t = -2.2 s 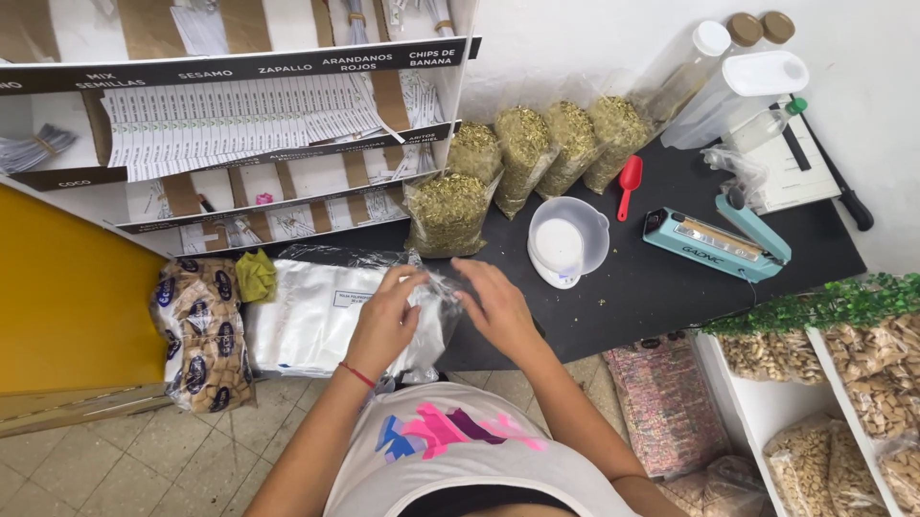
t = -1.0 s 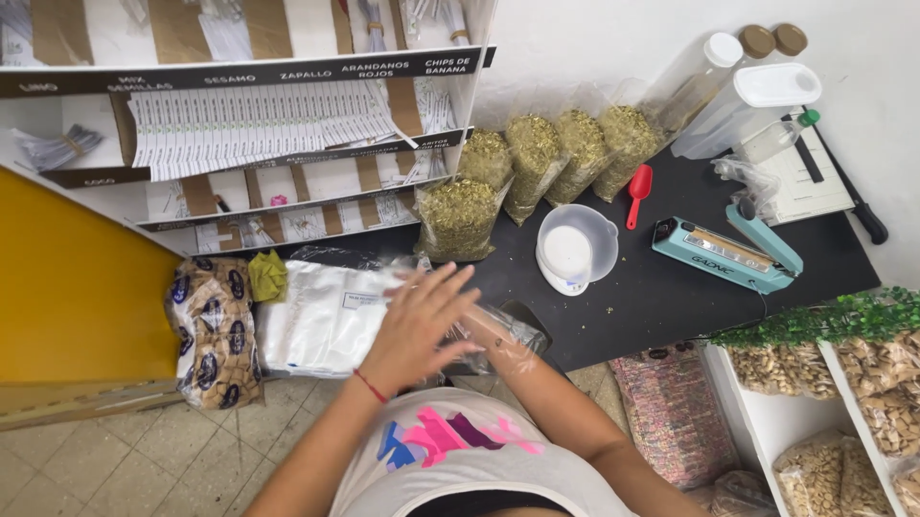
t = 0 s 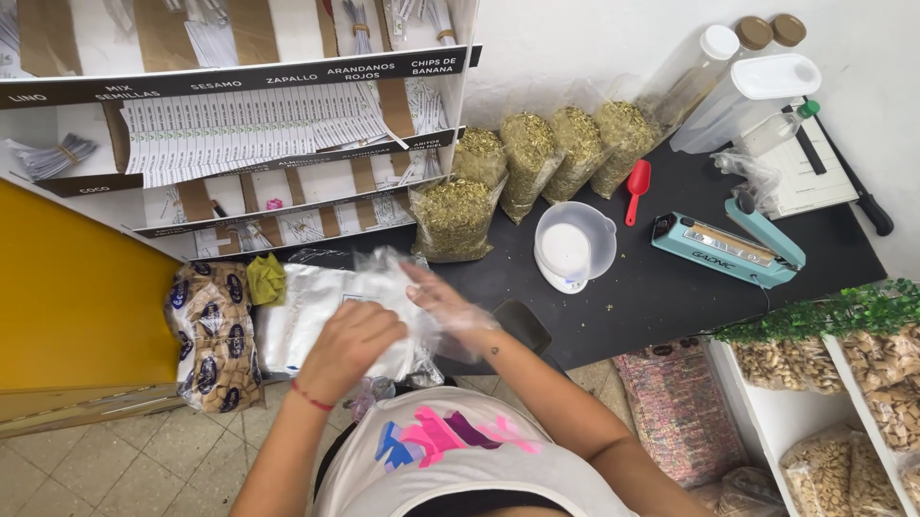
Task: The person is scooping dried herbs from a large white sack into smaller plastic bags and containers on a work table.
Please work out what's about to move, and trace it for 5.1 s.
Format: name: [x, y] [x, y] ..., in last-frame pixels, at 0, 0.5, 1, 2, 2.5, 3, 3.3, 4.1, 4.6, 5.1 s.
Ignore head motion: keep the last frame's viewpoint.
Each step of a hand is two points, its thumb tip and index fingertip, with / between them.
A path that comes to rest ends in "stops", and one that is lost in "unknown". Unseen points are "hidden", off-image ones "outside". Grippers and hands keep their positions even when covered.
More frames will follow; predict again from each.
clear plastic bag: [428, 306] [457, 349] [454, 354] [419, 337] [430, 313] [438, 318] [448, 319] [494, 319] [478, 328] [470, 330]
dark grey scoop: [526, 327] [526, 327] [526, 327] [526, 327] [526, 327] [526, 327] [526, 327] [526, 327] [532, 337] [572, 336]
left hand: [403, 340]/[408, 334] [443, 355]/[454, 345] [443, 340]/[472, 343] [422, 298]/[439, 302] [381, 321]/[413, 307] [408, 322]/[425, 320] [400, 319]/[442, 291] [452, 356]/[480, 306] [436, 339]/[460, 302] [437, 315]/[473, 297]
right hand: [403, 302]/[394, 272] [397, 370]/[400, 348] [398, 381]/[418, 386] [393, 394]/[401, 382] [457, 344]/[451, 341] [459, 354]/[461, 353] [480, 354]/[468, 341] [449, 346]/[434, 331] [543, 372]/[559, 349] [560, 377]/[565, 368]

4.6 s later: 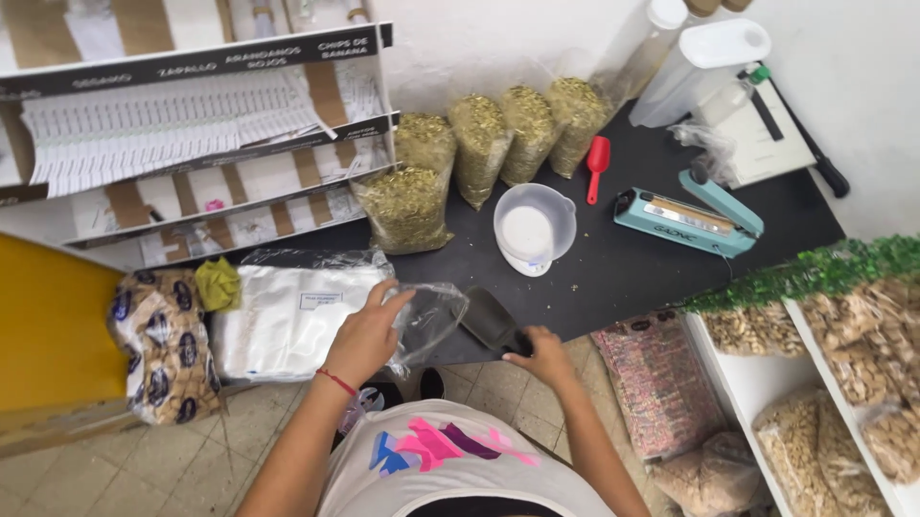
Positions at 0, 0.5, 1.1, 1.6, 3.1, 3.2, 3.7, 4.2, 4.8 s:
clear plastic bag: [428, 319] [420, 321] [470, 420] outside outside outside outside [621, 516] [596, 500]
dark grey scoop: [494, 323] [533, 319] [518, 434] outside outside outside outside outside outside
left hand: [386, 333]/[410, 293] [385, 309]/[422, 287] [439, 388]/[500, 374] [518, 488]/[575, 496] [624, 496]/outside [622, 495]/outside [616, 494]/outside [624, 486]/[651, 514] [598, 471]/[629, 490]
right hand: [508, 357]/[524, 332] [523, 361]/[529, 351] [490, 482]/[489, 468] outside outside outside outside outside outside

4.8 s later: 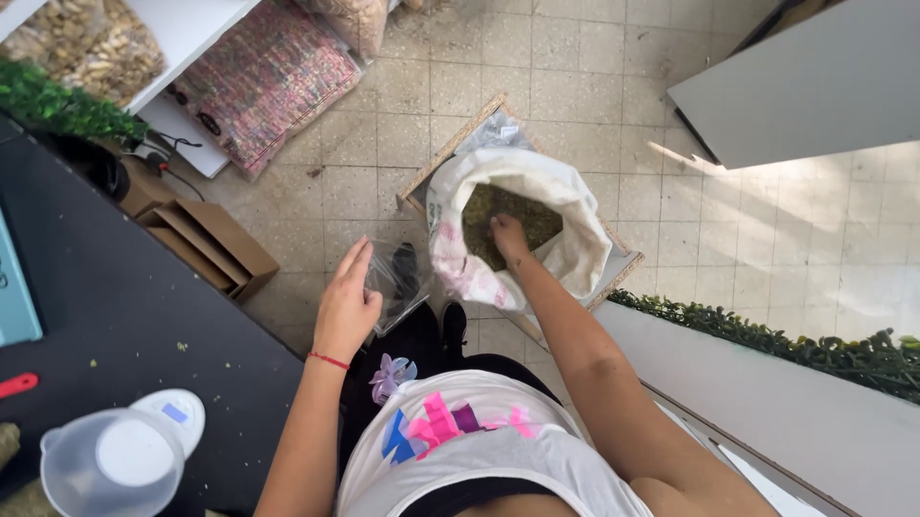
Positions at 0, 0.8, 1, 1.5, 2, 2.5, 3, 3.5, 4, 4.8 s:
clear plastic bag: [398, 284] [432, 357] [442, 358] [460, 363] [421, 367] [431, 350] [426, 318] [411, 316] [410, 333] [428, 354]
dark grey scoop: [496, 210] [522, 229] [535, 247] [516, 318] [441, 346] [527, 235] [502, 218] [487, 205] [518, 228] [463, 319]
left hand: [368, 298]/[371, 247] [402, 372]/[398, 315] [415, 372]/[412, 313] [439, 372]/[439, 314] [421, 390]/[411, 330] [418, 388]/[410, 321] [414, 354]/[408, 288] [397, 357]/[388, 289] [395, 369]/[381, 304] [422, 387]/[404, 322]
right hand: [494, 219]/[492, 219] [555, 255]/[546, 269] [573, 272]/[565, 289] [566, 325]/[562, 333] [468, 334]/[469, 329] [555, 239]/[555, 241] [516, 229]/[517, 216] [503, 225]/[501, 215] [554, 256]/[543, 262] [513, 317]/[518, 317]

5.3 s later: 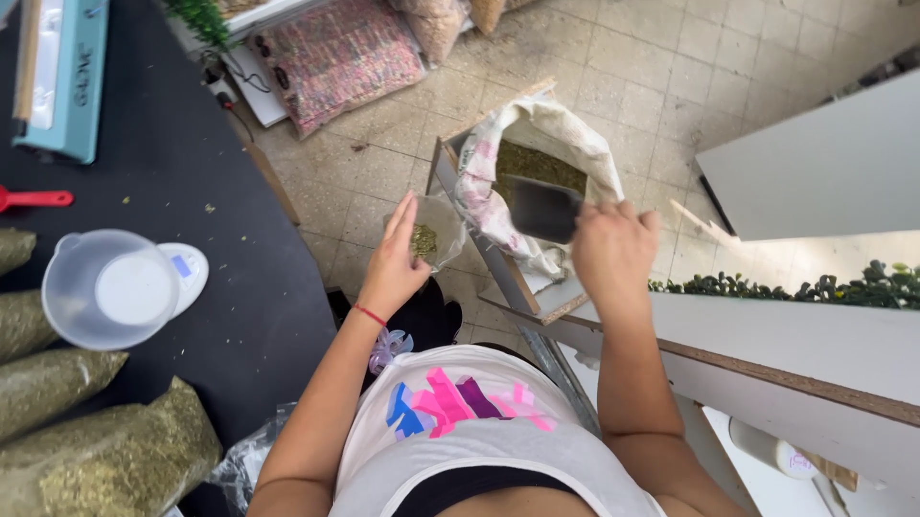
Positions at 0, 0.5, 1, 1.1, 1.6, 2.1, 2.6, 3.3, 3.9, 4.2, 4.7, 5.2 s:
clear plastic bag: [431, 236] [447, 208] [439, 184] [438, 183] [435, 188] [434, 210] [440, 222] [440, 233] [425, 214] [425, 196] [426, 174] [428, 179]
dark grey scoop: [545, 210] [549, 178] [521, 191] [512, 191] [511, 173] [539, 184] [570, 204] [448, 216] [549, 193] [553, 171] [527, 190] [512, 176]
left hand: [418, 270]/[417, 198] [428, 239]/[429, 175] [423, 215]/[425, 154] [422, 214]/[424, 153] [417, 220]/[417, 156] [417, 238]/[417, 174] [425, 247]/[427, 181] [432, 264]/[430, 195] [410, 245]/[404, 181] [409, 228]/[404, 165] [409, 208]/[405, 149] [410, 213]/[407, 152]
right hand: [580, 228]/[580, 229] [565, 197]/[569, 185] [532, 198]/[535, 199] [524, 194]/[526, 195] [523, 182]/[517, 179] [570, 217]/[561, 221] [598, 239]/[588, 253] [472, 218]/[471, 216] [572, 205]/[573, 205] [568, 187]/[567, 184] [533, 198]/[536, 203] [517, 180]/[515, 181]

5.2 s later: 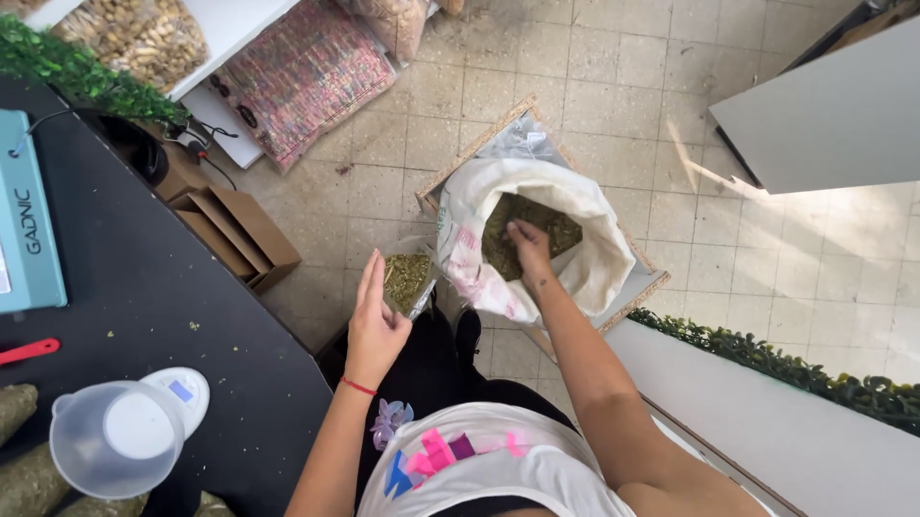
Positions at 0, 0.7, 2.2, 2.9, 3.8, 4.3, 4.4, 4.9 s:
clear plastic bag: [408, 280] [417, 318] [412, 338] [410, 276] [402, 286] [411, 307] [411, 308] [409, 323]
dark grey scoop: [503, 220] [539, 247] [583, 272] [538, 226] [507, 218] [534, 234] [541, 240] [543, 288]
left hand: [396, 321]/[379, 257] [404, 354]/[387, 288] [405, 372]/[378, 310] [400, 319]/[379, 255] [398, 329]/[375, 265] [407, 346]/[382, 277] [409, 349]/[382, 278] [410, 360]/[382, 288]
right hand: [510, 225]/[508, 222] [577, 268]/[571, 274] [604, 284]/[615, 287] [545, 230]/[551, 231] [509, 228]/[509, 224] [571, 264]/[562, 264] [578, 272]/[568, 274] [588, 314]/[578, 321]

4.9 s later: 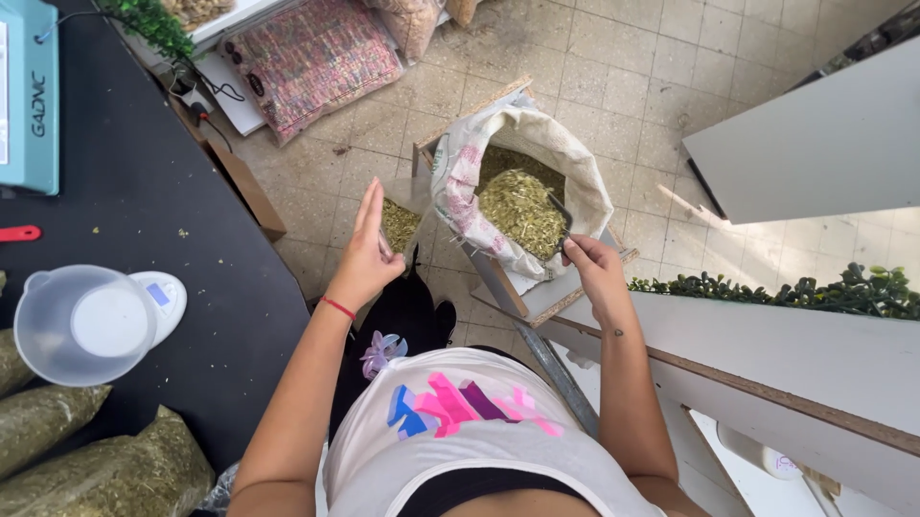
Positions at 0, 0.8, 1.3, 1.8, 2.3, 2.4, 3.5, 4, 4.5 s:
clear plastic bag: [401, 224] [402, 248] [399, 232] [406, 207] [397, 190] [397, 192] [407, 238] [420, 256] [417, 244]
dark grey scoop: [528, 215] [434, 222] [535, 196] [514, 197] [493, 189] [497, 186] [531, 218] [434, 247] [569, 225]
left hand: [397, 262]/[381, 184] [398, 283]/[379, 202] [390, 270]/[375, 193] [393, 244]/[381, 169] [383, 230]/[369, 157] [383, 232]/[368, 157] [395, 273]/[386, 193] [408, 291]/[405, 213] [405, 284]/[396, 206]
right hand: [566, 241]/[556, 249] [467, 225]/[467, 225] [550, 215]/[553, 213] [523, 203]/[527, 209] [496, 187]/[495, 187] [502, 188]/[501, 186] [571, 240]/[562, 250] [464, 236]/[471, 238] [594, 235]/[601, 240]

